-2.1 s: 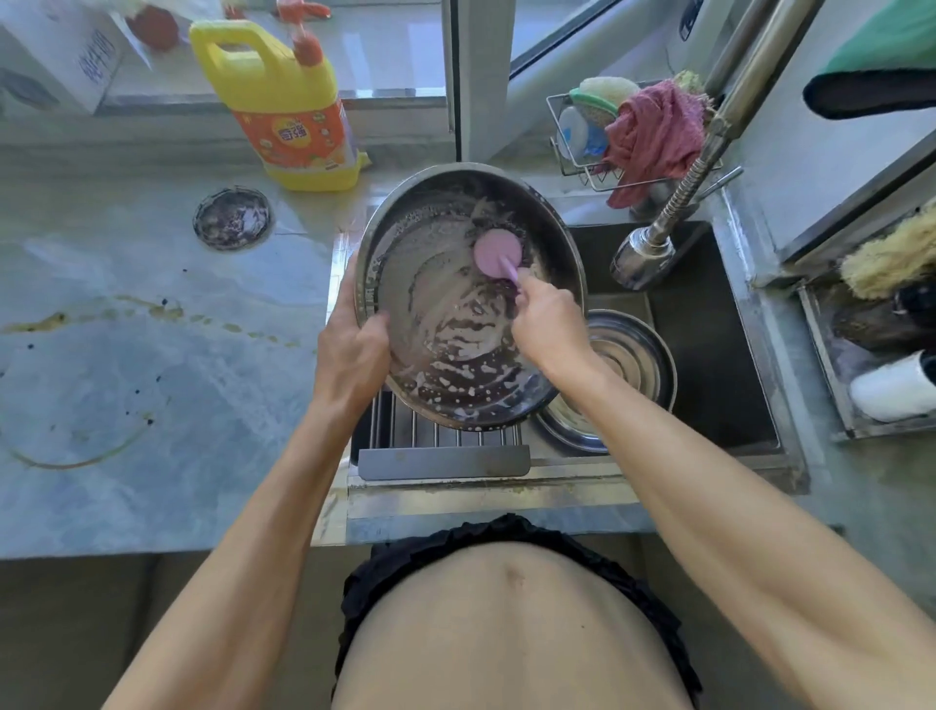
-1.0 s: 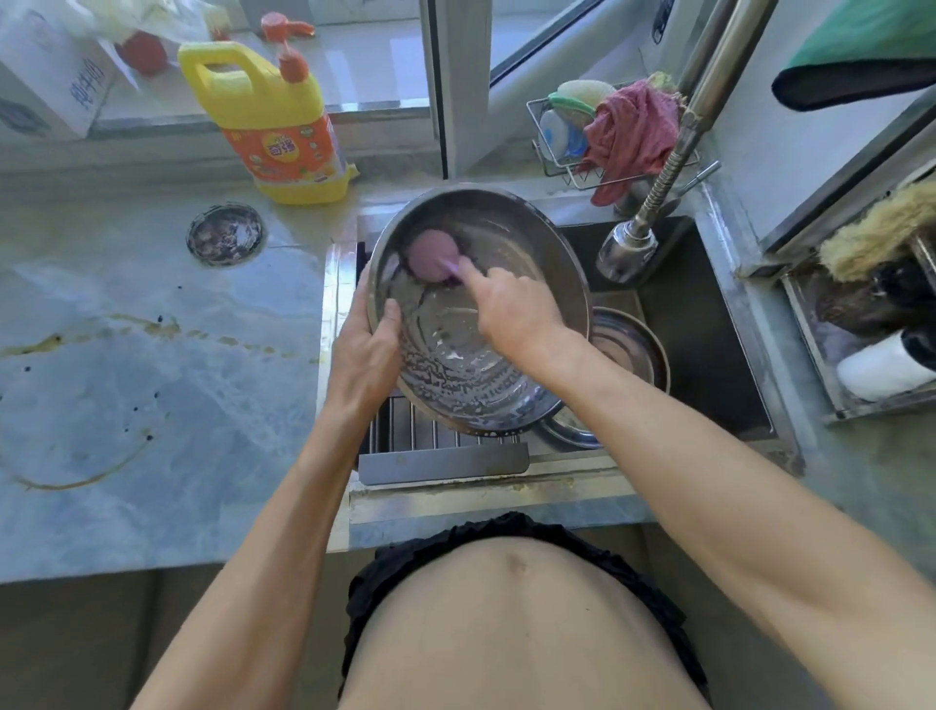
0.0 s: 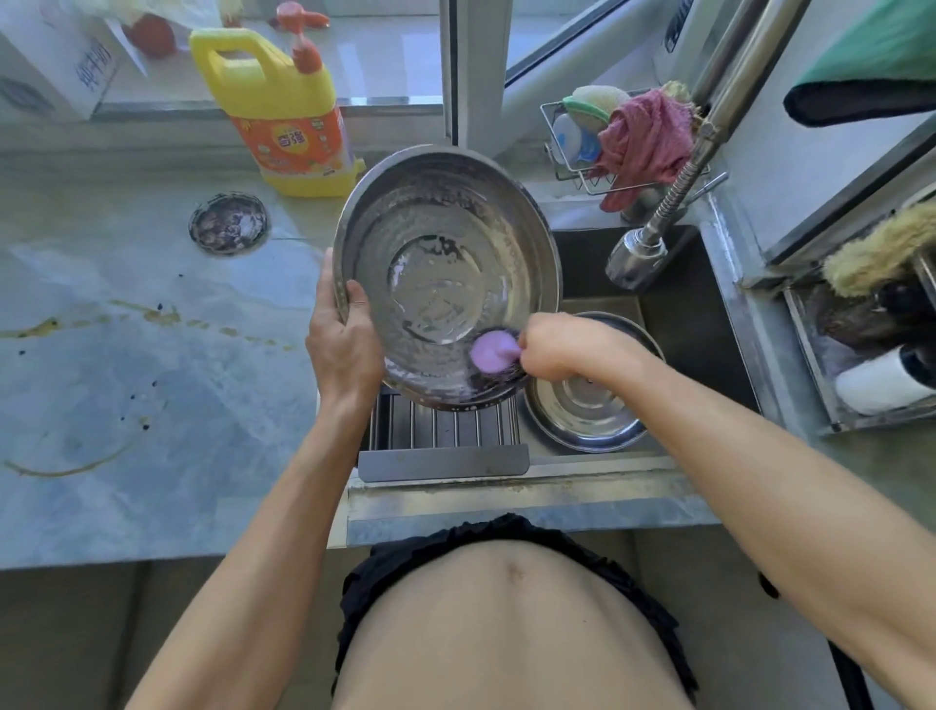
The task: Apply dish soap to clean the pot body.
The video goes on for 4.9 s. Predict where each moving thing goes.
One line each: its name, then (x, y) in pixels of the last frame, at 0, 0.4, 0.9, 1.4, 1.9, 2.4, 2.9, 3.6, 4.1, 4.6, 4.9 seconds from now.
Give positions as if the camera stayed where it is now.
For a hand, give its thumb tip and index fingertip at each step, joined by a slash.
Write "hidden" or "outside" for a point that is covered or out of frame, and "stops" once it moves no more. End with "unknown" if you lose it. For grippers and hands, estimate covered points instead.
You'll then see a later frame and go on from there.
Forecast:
steel pot lid with black knob: (446, 278) (482, 291) (430, 251) (454, 265) (444, 311) (454, 300) (471, 337) (453, 347) (444, 353) (411, 323) (416, 361)
pink-handled steel wool scrubber: (506, 351) (421, 255) (421, 351) (461, 365) (555, 297) (538, 239) (512, 227) (474, 252) (482, 263) (403, 358) (434, 273)
left hand: (351, 285)/(335, 248) (373, 299)/(372, 277) (332, 282)/(308, 250) (349, 292)/(333, 259) (374, 310)/(366, 316) (456, 321)/(462, 342) (426, 336)/(440, 357) (402, 327)/(414, 366) (380, 357)/(400, 380) (367, 369)/(386, 373) (366, 379)/(380, 406)
right hand: (526, 349)/(538, 355) (453, 283)/(424, 251) (444, 354)/(441, 372) (487, 374)/(483, 382) (533, 347)/(536, 352) (532, 253)/(543, 281) (542, 243)/(521, 227) (511, 246)/(503, 244) (527, 256)/(511, 252) (444, 350)/(425, 336) (474, 273)/(459, 262)

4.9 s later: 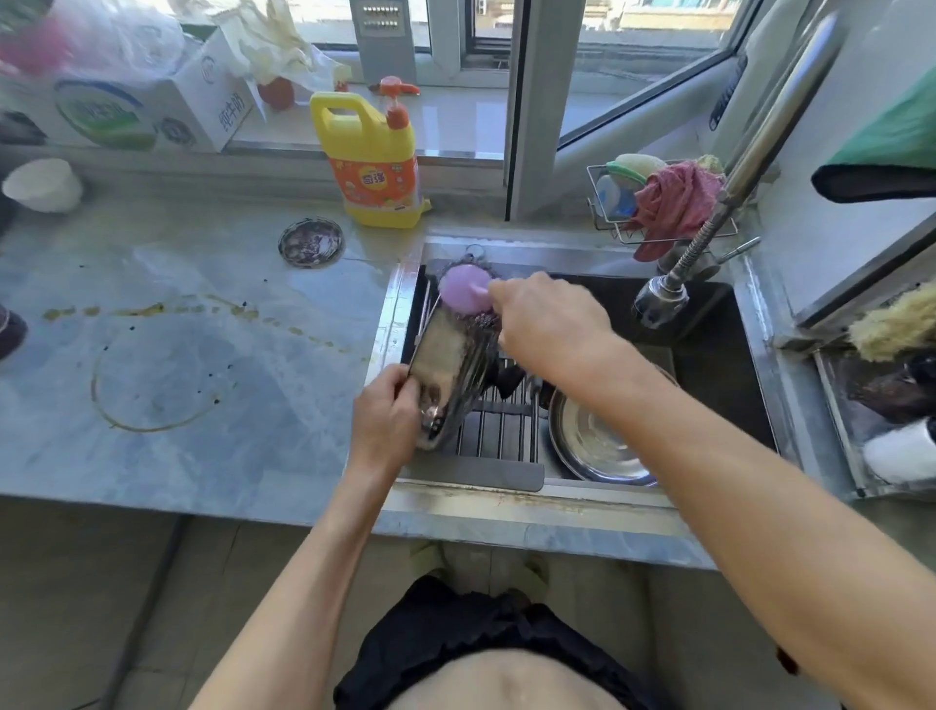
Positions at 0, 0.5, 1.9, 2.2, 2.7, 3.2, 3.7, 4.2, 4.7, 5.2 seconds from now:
steel pot lid with black knob: (450, 366) (459, 354) (455, 356) (456, 364) (462, 346) (469, 355) (484, 342) (464, 358) (469, 349) (459, 358)
pink-handled steel wool scrubber: (475, 291) (502, 273) (476, 289) (478, 290) (533, 272) (537, 278) (531, 279) (476, 291) (531, 274) (497, 295)
left hand: (407, 377)/(416, 398) (419, 307)/(405, 370) (391, 305)/(405, 360) (412, 281)/(422, 329) (379, 336)/(379, 359) (393, 321)/(398, 365) (438, 286)/(458, 339) (420, 269)/(440, 315) (393, 307)/(392, 347) (388, 332)/(379, 355)
right hand: (508, 294)/(498, 286) (526, 284)/(524, 281) (515, 299)/(511, 302) (511, 302)/(507, 300) (557, 284)/(559, 285) (556, 284)/(562, 292) (554, 292)/(554, 292) (511, 306)/(504, 301) (558, 293)/(552, 289) (531, 304)/(526, 304)

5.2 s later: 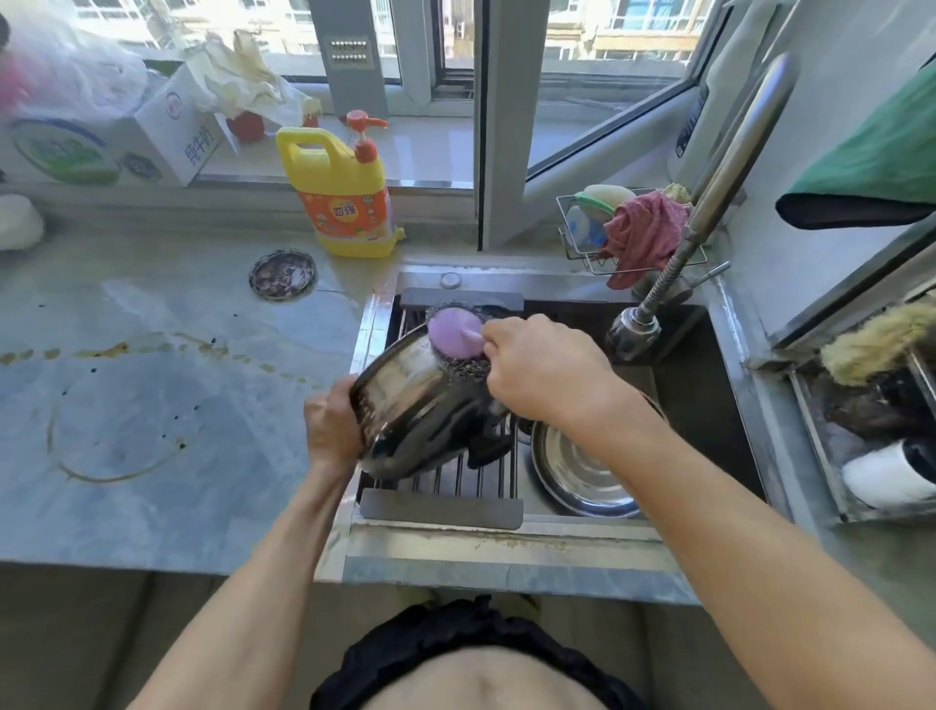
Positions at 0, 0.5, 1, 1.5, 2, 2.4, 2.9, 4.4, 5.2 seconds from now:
steel pot lid with black knob: (431, 398) (446, 394) (452, 383) (433, 394) (422, 397) (421, 394) (426, 385) (411, 384) (426, 394)
pink-handled steel wool scrubber: (467, 337) (508, 319) (503, 319) (435, 346) (432, 356) (432, 344) (448, 308) (417, 304) (434, 331)
left hand: (357, 375)/(348, 399) (373, 370)/(373, 408) (410, 336)/(418, 399) (381, 316)/(401, 370) (398, 370)/(403, 393) (388, 375)/(386, 405) (383, 411)/(386, 437) (372, 405)/(374, 436) (391, 372)/(396, 399)
right hand: (501, 346)/(496, 344) (531, 335)/(528, 333) (528, 337)/(525, 335) (468, 361)/(462, 353) (462, 360)/(462, 362) (458, 354)/(458, 347) (473, 319)/(471, 315) (444, 319)/(425, 318) (456, 345)/(453, 340)

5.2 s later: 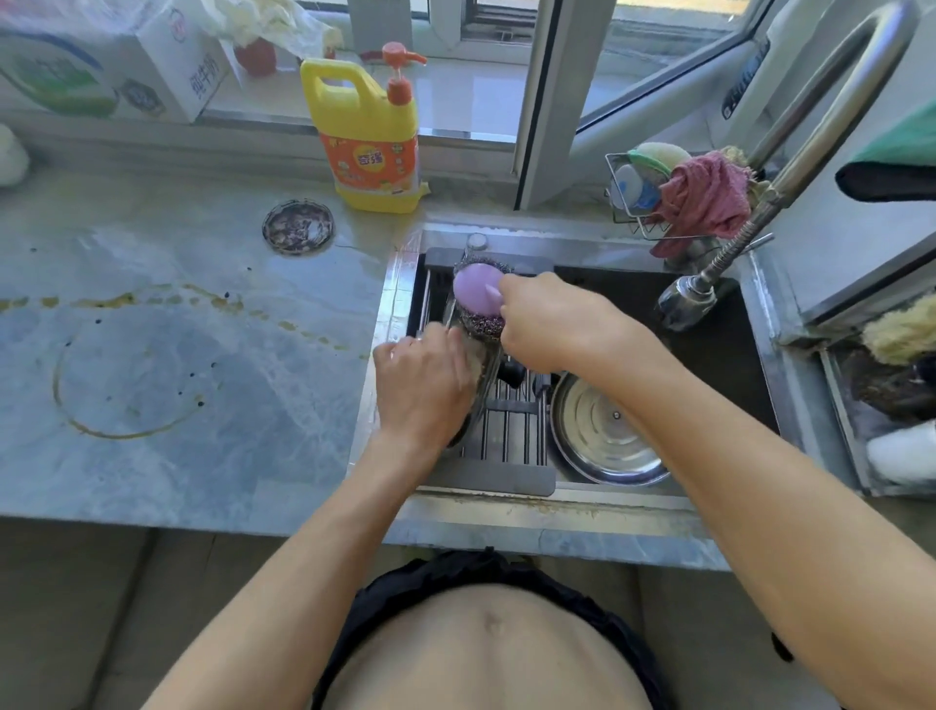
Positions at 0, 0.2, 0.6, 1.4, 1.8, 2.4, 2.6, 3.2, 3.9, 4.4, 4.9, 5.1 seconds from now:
steel pot lid with black knob: (474, 359) (473, 352) (469, 349) (471, 346) (455, 341) (458, 362) (450, 368) (455, 360) (456, 356) (459, 347) (453, 340) (450, 325)
pink-handled steel wool scrubber: (488, 293) (502, 273) (503, 275) (509, 266) (529, 286) (464, 311) (449, 315) (475, 280) (511, 252) (543, 247) (560, 265) (542, 270)
left hand: (439, 335)/(441, 364) (433, 385)/(437, 409) (420, 401)/(424, 428) (424, 384)/(425, 418) (408, 295)/(420, 325) (375, 319)/(397, 341) (360, 339)/(389, 351) (374, 315)/(394, 354) (367, 318)/(388, 337) (361, 311)/(390, 322) (353, 310)/(388, 323) (351, 309)/(389, 316)
right hand: (514, 308)/(507, 303) (530, 288)/(520, 284) (533, 296)/(525, 280) (533, 281)/(534, 280) (554, 301)/(541, 300) (491, 324)/(489, 323) (498, 333)/(492, 331) (512, 298)/(504, 289) (540, 274)/(537, 267) (567, 267)/(558, 263) (599, 283)/(577, 288) (591, 293)/(567, 289)

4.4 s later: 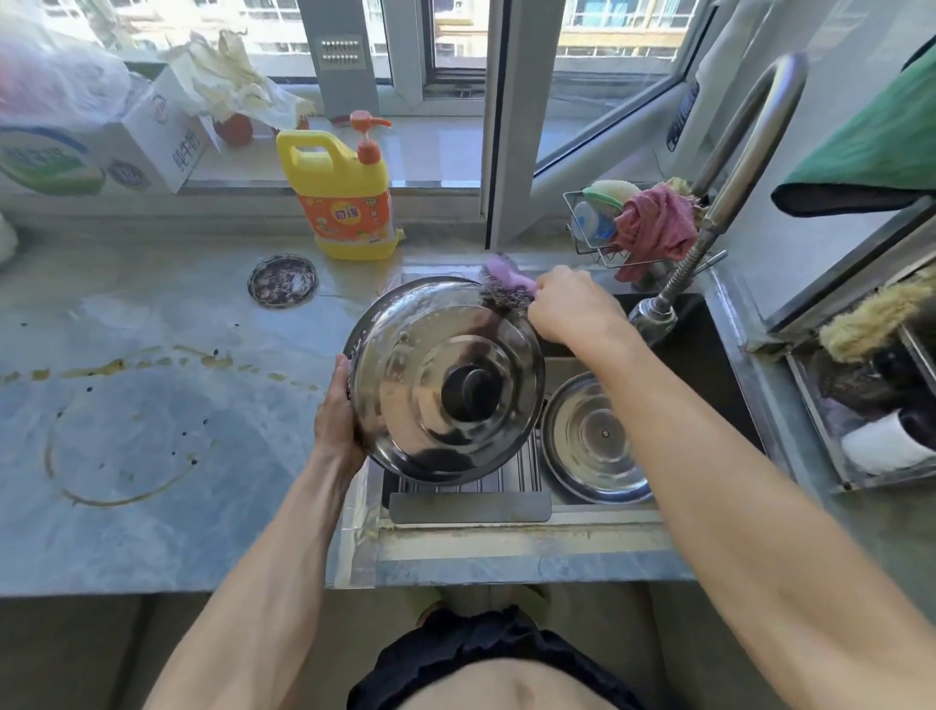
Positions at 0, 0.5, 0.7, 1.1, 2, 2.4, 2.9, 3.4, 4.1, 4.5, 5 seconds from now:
steel pot lid with black knob: (445, 381) (439, 374) (435, 360) (429, 351) (455, 318) (449, 322) (452, 331) (455, 356) (439, 315) (443, 319) (445, 336)
pink-handled steel wool scrubber: (513, 283) (531, 297) (515, 304) (528, 334) (536, 332) (495, 368) (491, 364) (481, 305) (483, 357) (550, 343) (547, 360)
left hand: (348, 355)/(377, 362) (340, 355)/(375, 363) (338, 353)/(376, 357) (336, 355)/(383, 357) (359, 329)/(401, 334) (364, 335)/(404, 343) (383, 300)/(415, 328) (395, 302)/(418, 337) (351, 327)/(391, 318) (346, 341)/(392, 326) (347, 339)/(391, 339)
right hand: (537, 299)/(530, 296) (568, 311)/(549, 317) (562, 321)/(540, 319) (559, 363)/(545, 368) (563, 372)/(549, 337) (550, 411)/(523, 365) (544, 411)/(517, 369) (526, 342)/(510, 312) (530, 400)/(511, 366) (587, 376)/(570, 342) (574, 396)/(560, 371)

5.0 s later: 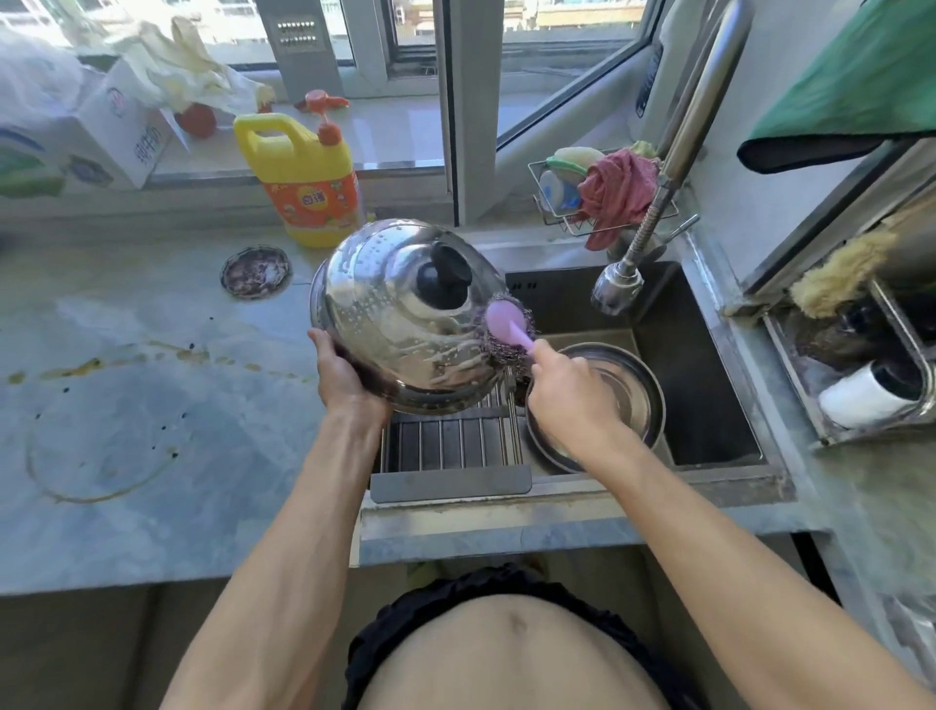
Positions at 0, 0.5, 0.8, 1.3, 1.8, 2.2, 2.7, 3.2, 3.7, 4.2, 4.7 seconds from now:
steel pot lid with black knob: (414, 315) (427, 328) (414, 335) (407, 327) (385, 321) (413, 331) (443, 386) (457, 373) (462, 367) (455, 354) (450, 349)
pink-handled steel wool scrubber: (513, 331) (424, 298) (490, 267) (418, 310) (482, 307) (471, 347) (531, 367) (518, 355) (526, 336) (482, 307) (498, 339)
left hand: (313, 322)/(360, 321) (344, 320)/(378, 337) (313, 329)/(353, 332) (331, 316)/(359, 346) (284, 327)/(328, 332) (332, 322)/(370, 330) (360, 363)/(394, 377) (370, 383)/(375, 394) (465, 325)/(448, 332) (466, 326)/(458, 330) (465, 323)/(459, 328)
right hand: (541, 365)/(528, 341) (473, 336)/(454, 309) (524, 299)/(516, 295) (465, 344)/(449, 320) (510, 338)/(503, 332) (506, 372)/(498, 382) (561, 388)/(549, 396) (549, 369)/(542, 384) (558, 349)/(550, 353) (520, 324)/(507, 312) (531, 371)/(516, 345)

